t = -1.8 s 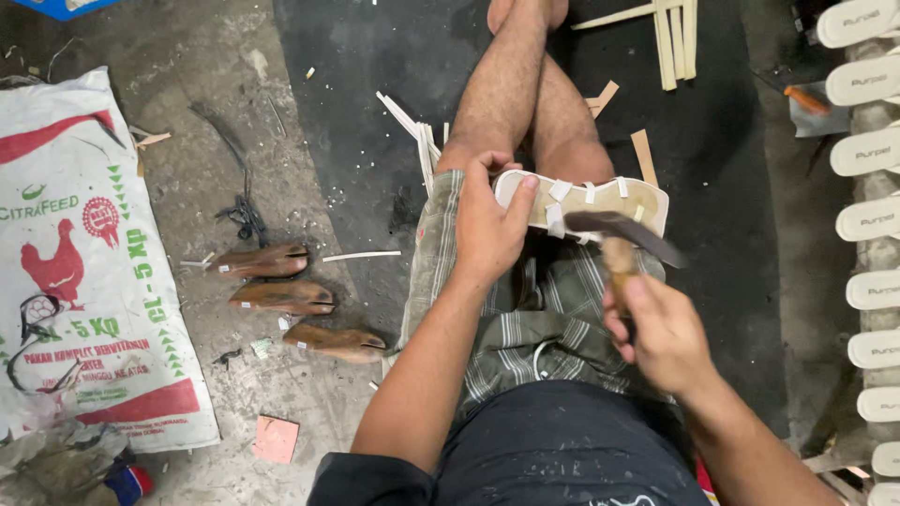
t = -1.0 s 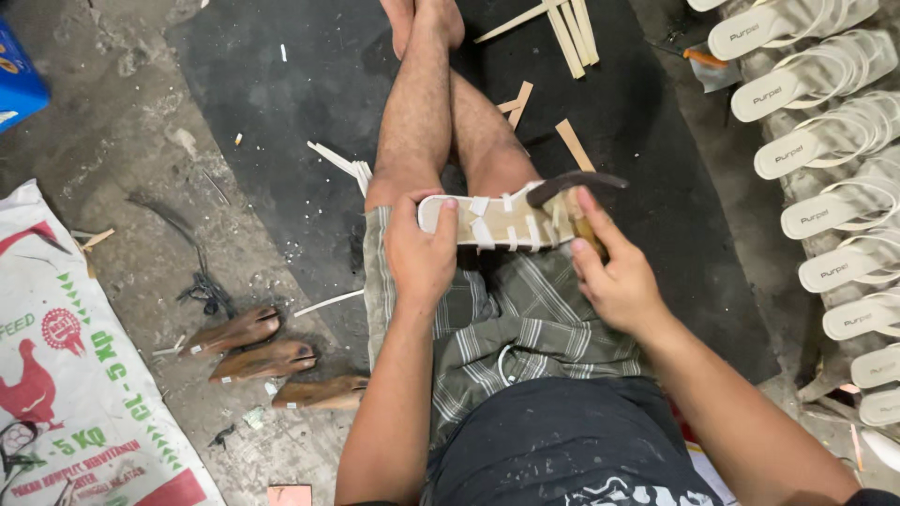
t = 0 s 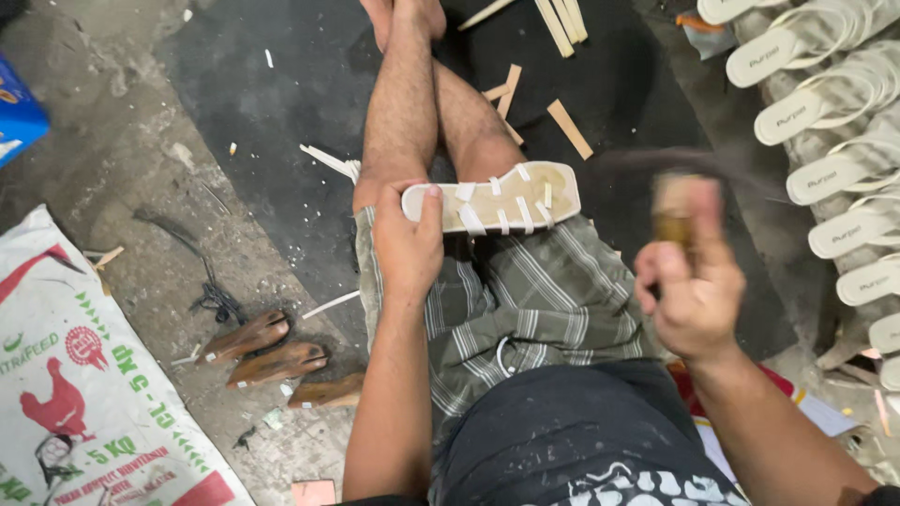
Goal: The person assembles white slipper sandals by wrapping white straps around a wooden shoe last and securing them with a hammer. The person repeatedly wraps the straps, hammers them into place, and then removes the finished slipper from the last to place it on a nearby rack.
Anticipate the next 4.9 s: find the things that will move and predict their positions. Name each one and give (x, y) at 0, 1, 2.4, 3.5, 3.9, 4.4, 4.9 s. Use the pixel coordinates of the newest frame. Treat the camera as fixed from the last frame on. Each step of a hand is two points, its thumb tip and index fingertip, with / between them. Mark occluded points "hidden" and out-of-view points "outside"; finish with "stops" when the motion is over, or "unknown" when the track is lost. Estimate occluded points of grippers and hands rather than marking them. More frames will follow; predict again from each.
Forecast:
hammer with wooden handle: (675, 200) (708, 203) (592, 318) (592, 318) (592, 318) (582, 255) (590, 257)
white strappy sandal: (492, 201) (491, 202) (461, 236) (466, 215) (468, 217) (475, 215) (480, 216)
flat tan strip: (570, 129) (570, 129) (557, 114) (463, 224) (476, 220) stops
left hand: (432, 189)/(418, 184) (432, 188)/(420, 183) (400, 251)/(383, 238) (413, 224)/(390, 204) (431, 220)/(392, 202) (428, 212)/(397, 195) (427, 211)/(400, 196)
right hand: (641, 250)/(667, 189) (638, 246)/(673, 180) (551, 121)/(560, 107) (470, 245)/(467, 217) (527, 275)/(542, 236) (595, 298)/(582, 264) (557, 272)/(548, 238)

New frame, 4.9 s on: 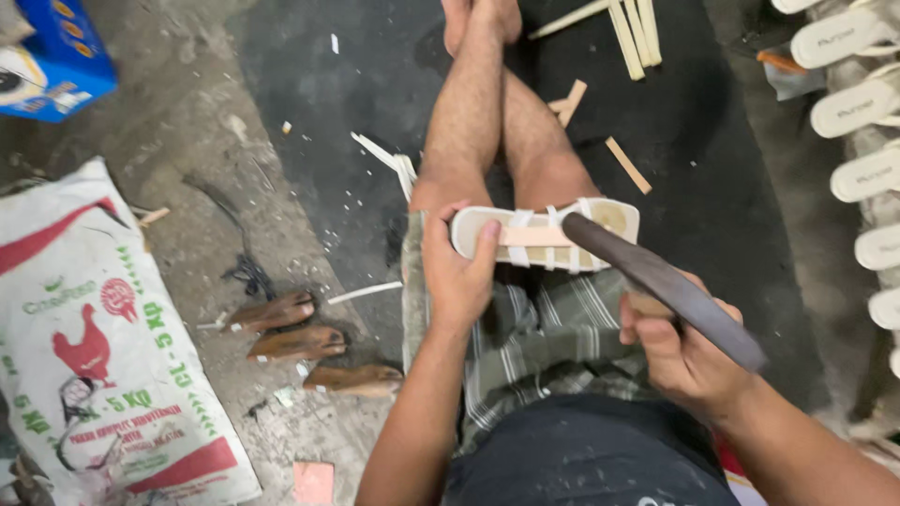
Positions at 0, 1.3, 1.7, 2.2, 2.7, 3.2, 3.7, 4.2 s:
hammer with wooden handle: (654, 295) (629, 360) (644, 339) stops
white strappy sandal: (544, 236) (551, 235) (571, 220) (461, 223) (498, 232) hidden hidden hidden
brown wooden shoe last: hidden hidden (603, 282) (535, 304) (548, 368) hidden hidden hidden
flat tan strip: (541, 236) (589, 237) hidden hidden hidden hidden hidden hidden
left hand: (491, 223)/(464, 204) (572, 284)/(581, 190) (599, 279)/(599, 204) (393, 242)/(474, 194) (362, 225)/(535, 183) (612, 278)/(604, 246) (626, 248)/(612, 217) (622, 270)/(612, 229)
right hand: (623, 307)/(617, 270) (641, 380)/(640, 333) (602, 359)/(655, 269) (576, 379)/(584, 295) (605, 384)/(590, 320) outside unknown

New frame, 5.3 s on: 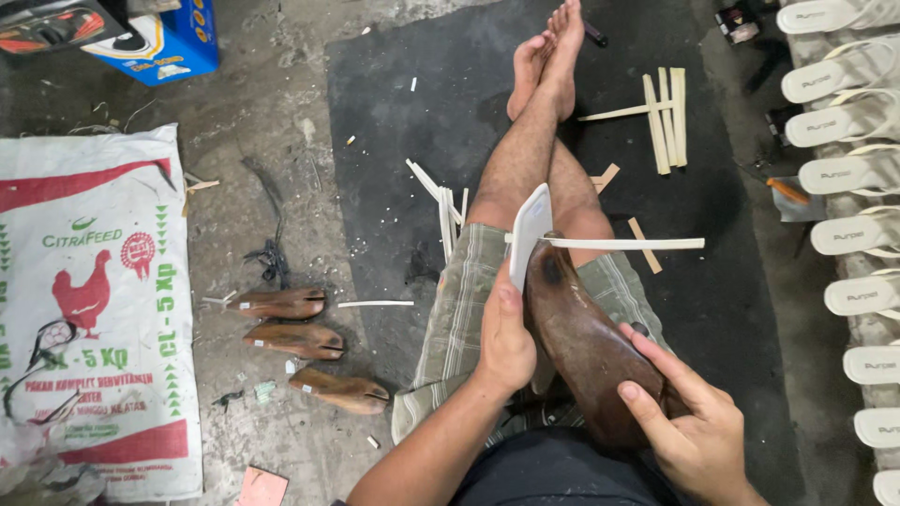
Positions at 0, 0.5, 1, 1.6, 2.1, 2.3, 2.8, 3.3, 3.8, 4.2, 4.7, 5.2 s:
brown wooden shoe last: (591, 344) (593, 378) (597, 420) (597, 431) (592, 451) (599, 430) (637, 437) (633, 432) (678, 446) (615, 393) (568, 302) (566, 280)
white sandal sole with toe strap: (529, 242) (564, 282) (566, 341) (564, 341) (614, 300) (592, 310) (588, 396) (587, 397) (655, 390) (590, 322) (551, 253) (551, 247)
wide white strap: (626, 111) (626, 111) (626, 111) (626, 111) (626, 111) (626, 111) (626, 111) (626, 111) (626, 111) (626, 111) (626, 111) (601, 135)
left hand: (504, 290)/(533, 245) (533, 301)/(610, 322) (554, 327)/(620, 342) (578, 374)/(581, 318) (649, 380)/(616, 357) (594, 375)/(567, 373) (582, 352)/(590, 354) (583, 350)/(592, 351) (641, 379)/(750, 374) (594, 332)/(617, 319) (560, 305)/(564, 292) (559, 285)/(566, 273)
right hand: (627, 388)/(635, 338) (686, 310)/(678, 285) (673, 317)/(660, 301) (668, 333)/(659, 310) (652, 324)/(644, 302) (671, 327)/(662, 309) (749, 325)/(738, 318) (757, 332)/(745, 323) (816, 364)/(797, 333) (696, 305)/(686, 292) (601, 143)/(604, 147) (591, 123)/(590, 104)

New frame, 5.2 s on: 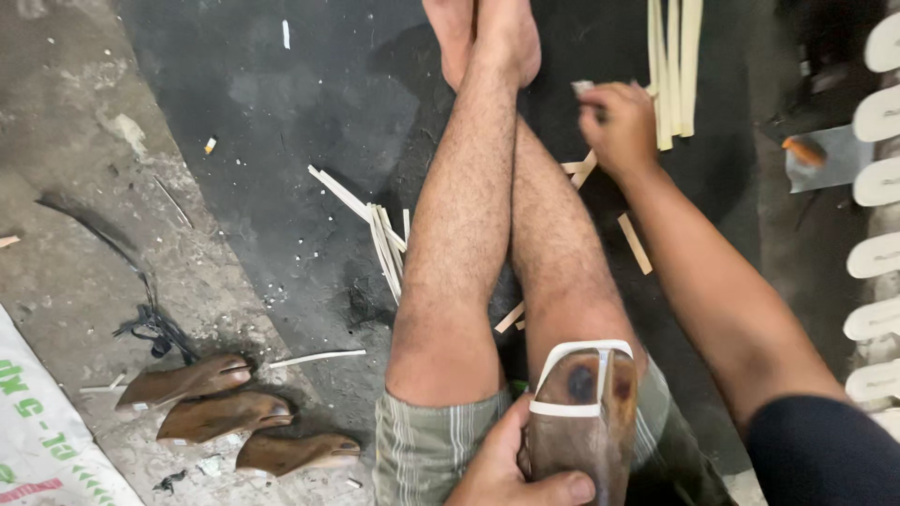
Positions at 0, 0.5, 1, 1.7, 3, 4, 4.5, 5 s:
brown wooden shoe last: (579, 436) outside outside outside outside outside hidden hidden
white sandal sole with toe strap: (548, 365) (584, 500) outside outside outside outside hidden hidden
wide white strap: (584, 90) outside outside outside outside outside hidden hidden
left hand: (579, 482)/(569, 390) outside/(607, 492) outside outside outside outside outside (352, 360)/(343, 340)
right hand: (579, 99)/(579, 70) outside outside outside outside outside unknown

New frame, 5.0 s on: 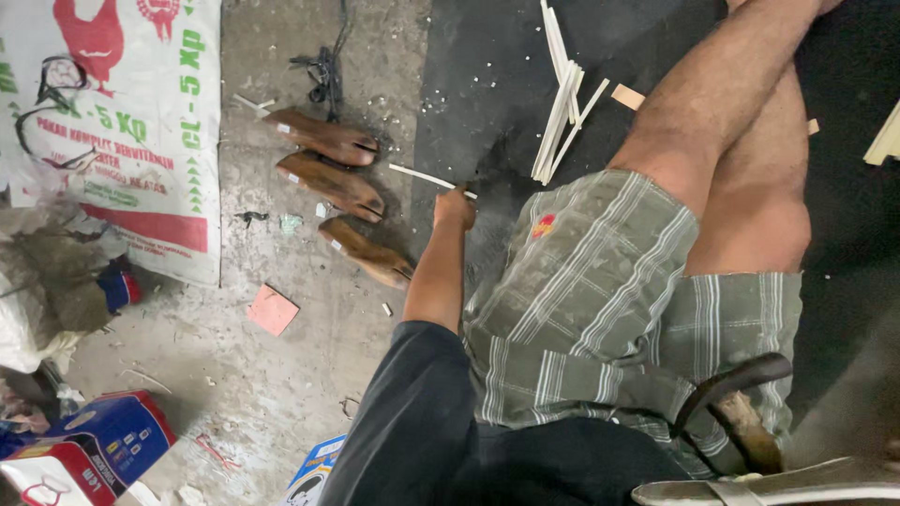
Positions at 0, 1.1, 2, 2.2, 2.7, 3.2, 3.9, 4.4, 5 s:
white sandal sole with toe strap: hidden outside (725, 396) (718, 396) (741, 448) (715, 467) (742, 436) (757, 464) (711, 500)
thin white strap: (432, 180) (892, 400) (666, 496) (652, 474) (598, 454) (586, 491) outside outside outside
left hand: (475, 192)/(472, 175) outside/(868, 430) outside/(739, 410) outside/(722, 413) outside/(654, 364) outside/(635, 386) outside/(697, 445) outside/(727, 458) (728, 482)/(721, 471)

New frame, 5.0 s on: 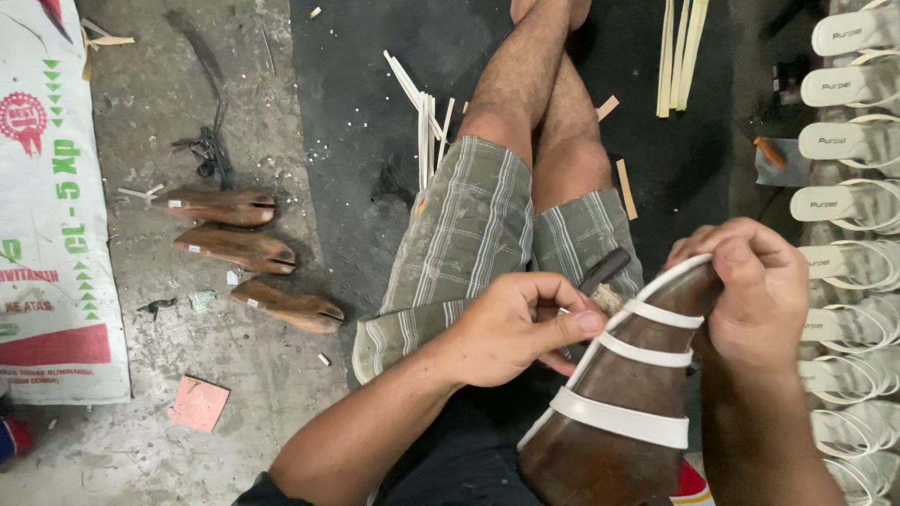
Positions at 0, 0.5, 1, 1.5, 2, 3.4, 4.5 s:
brown wooden shoe last: (626, 394) (674, 439) (693, 327) (647, 280) (563, 328) (560, 357) (507, 357)
white sandal sole with toe strap: (593, 351) (661, 395) (666, 316) (618, 272) (527, 276) (546, 235) (557, 313)
wide white strap: (619, 419) (613, 468) (624, 371) (580, 332) (560, 385) (555, 395) (505, 405)
thin white strap: (640, 353) (674, 438) (696, 326) (643, 288) (558, 322) (569, 320) (512, 330)
bunch of thin white straps: (425, 115) (425, 115) (420, 115) (413, 90) (541, 34) hidden hidden
thin white strap: hidden hidden hidden hidden (628, 107) (654, 264) (489, 365)
left hand: (592, 323)/(595, 328) (648, 378)/(709, 377) (437, 117)/(414, 115) (430, 96)/(423, 99) (560, 103)/(531, 88) (567, 357)/(564, 282) (473, 347)/(503, 293)
right hand: (735, 244)/(707, 274) (862, 347)/(794, 344) (779, 238)/(753, 253) (715, 182)/(689, 214) (577, 198)/(561, 186) (649, 362)/(643, 329) (572, 369)/(556, 367)

